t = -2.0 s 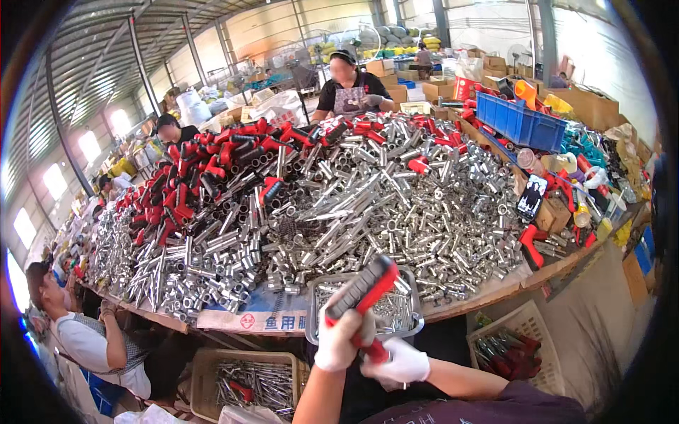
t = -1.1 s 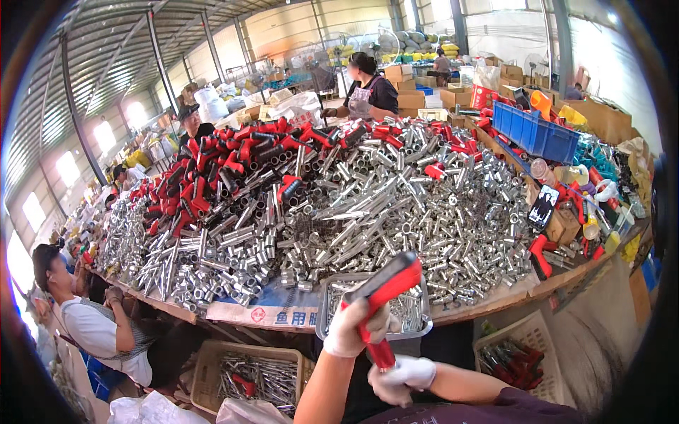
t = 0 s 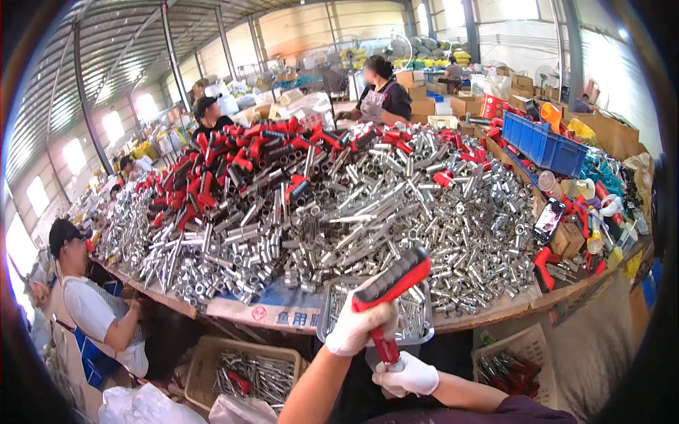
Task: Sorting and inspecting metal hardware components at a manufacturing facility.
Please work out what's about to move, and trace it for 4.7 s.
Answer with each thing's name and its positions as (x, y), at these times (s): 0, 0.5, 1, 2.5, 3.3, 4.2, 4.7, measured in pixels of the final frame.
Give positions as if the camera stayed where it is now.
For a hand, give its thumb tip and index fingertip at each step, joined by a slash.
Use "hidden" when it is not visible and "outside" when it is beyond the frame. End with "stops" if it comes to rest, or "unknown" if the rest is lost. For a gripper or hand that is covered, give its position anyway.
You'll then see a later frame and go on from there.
red-handled tool with metal barrel: (382, 329) (473, 306) (468, 314) (435, 290) stops
left hand: (386, 307)/(396, 276) (297, 267)/(298, 262) (308, 243)/(299, 237) (307, 237)/(303, 244) stops
right hand: (374, 375)/(391, 382) (457, 291)/(438, 294) (446, 303)/(435, 299) (403, 294)/(395, 298) stops

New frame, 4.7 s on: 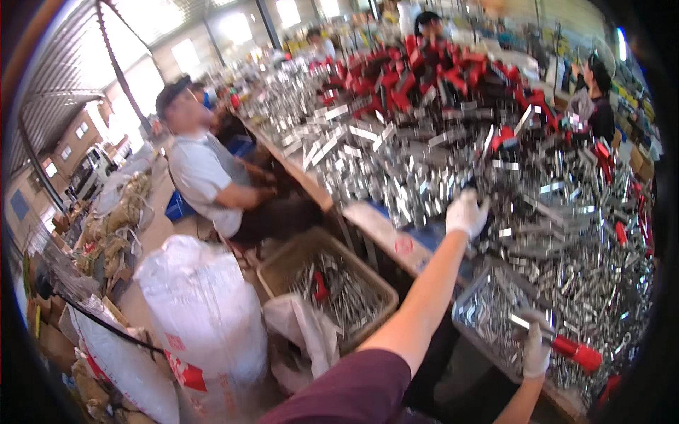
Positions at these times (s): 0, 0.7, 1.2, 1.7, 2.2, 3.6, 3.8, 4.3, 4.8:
left hand: (487, 202)/(475, 201) (488, 201)/(479, 203) (486, 198)/(475, 197) (477, 198)/(463, 169) (483, 198)/(477, 204) stops

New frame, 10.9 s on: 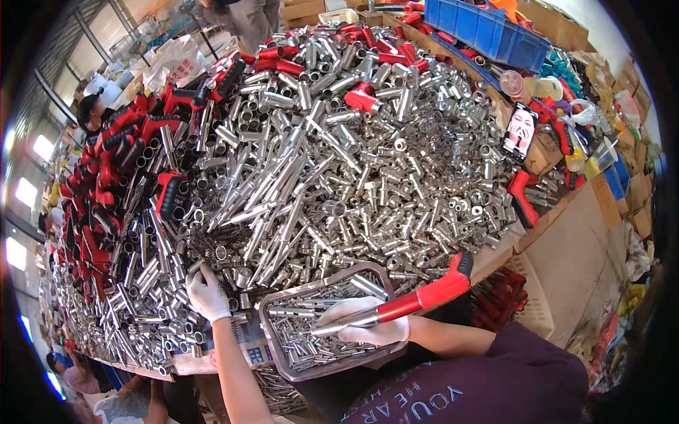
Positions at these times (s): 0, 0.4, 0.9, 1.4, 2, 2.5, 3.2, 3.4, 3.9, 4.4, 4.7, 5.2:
red-handled tool with metal barrel: (395, 308) (413, 312) (455, 293) (476, 301) (421, 310) (405, 303) (401, 303) (412, 300) (395, 296) stops
short metal sleeve: hidden hidden hidden hidden (215, 307) (215, 307) (214, 314) (271, 337) (318, 344) (312, 342) (316, 331) (315, 334)
left hand: (202, 266)/(203, 268) (201, 262)/(201, 266) (360, 227)/(341, 230) (357, 236)/(345, 234) (332, 363)/(330, 353) (328, 352)/(324, 336) (222, 317)/(220, 317) (274, 341)/(268, 334) (313, 347)/(313, 330) (312, 337)/(308, 316) (309, 331)/(308, 314) (313, 331)/(317, 322)
right hand: (340, 335)/(324, 321) (358, 339)/(337, 322) (410, 307)/(397, 288) (427, 316)/(418, 294) (381, 339)/(365, 324) (366, 335)/(354, 322) (361, 330)/(349, 317) (361, 331)/(349, 318) (343, 350)/(332, 335) (346, 340)/(335, 326) (347, 332)/(337, 318) (345, 332)/(336, 318)

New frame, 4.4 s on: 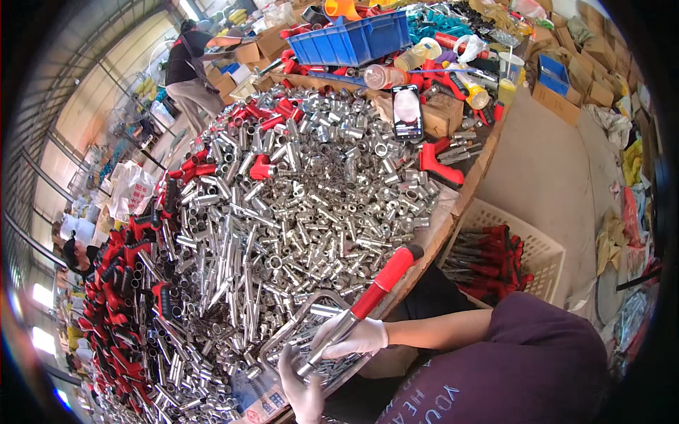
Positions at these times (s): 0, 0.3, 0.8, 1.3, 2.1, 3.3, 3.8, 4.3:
short metal sleeve: (306, 370) (304, 360) (301, 361) (311, 366) (310, 359) (275, 380) (276, 375) (310, 365)
left hand: (306, 366)/(296, 351) (299, 362)/(295, 350) (300, 361)/(302, 353) (318, 367)/(305, 354) (321, 353)/(313, 345) (257, 374)/(288, 383) (258, 373)/(287, 378) (323, 354)/(319, 347)
right hand: (326, 357)/(315, 350) (326, 351)/(315, 344) (325, 352)/(315, 344) (325, 353)/(316, 346) (333, 340)/(324, 333) (339, 337)/(329, 330) (338, 336)/(329, 329) (336, 343)/(329, 336)

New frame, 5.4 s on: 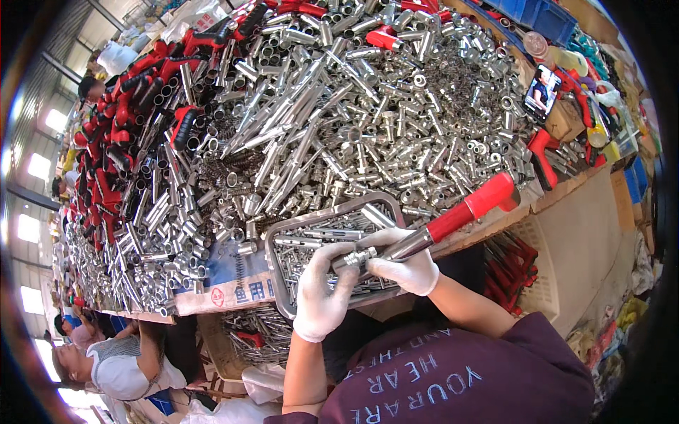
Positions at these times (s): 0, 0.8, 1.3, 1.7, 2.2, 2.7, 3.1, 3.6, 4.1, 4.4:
red-handled tool with metal barrel: (437, 229) (441, 238) (438, 237) (431, 243) (432, 252) (432, 235) stops
short metal sleeve: (338, 266) (336, 279) (337, 271) (330, 266) (330, 271) (343, 275) hidden hidden hidden hidden
small metal valve fitting: (361, 257) (362, 257) (359, 252) (357, 252) (353, 258) (360, 251) (353, 254) (351, 255) (349, 254) (345, 254)
left hand: (346, 267)/(343, 247) (363, 265)/(354, 255) (362, 261)/(353, 247) (353, 258)/(349, 258) (355, 266)/(352, 263) (358, 263)/(351, 256) (350, 263)/(352, 265) (351, 264)/(351, 267) (346, 263)/(347, 264) (343, 264)/(344, 263)

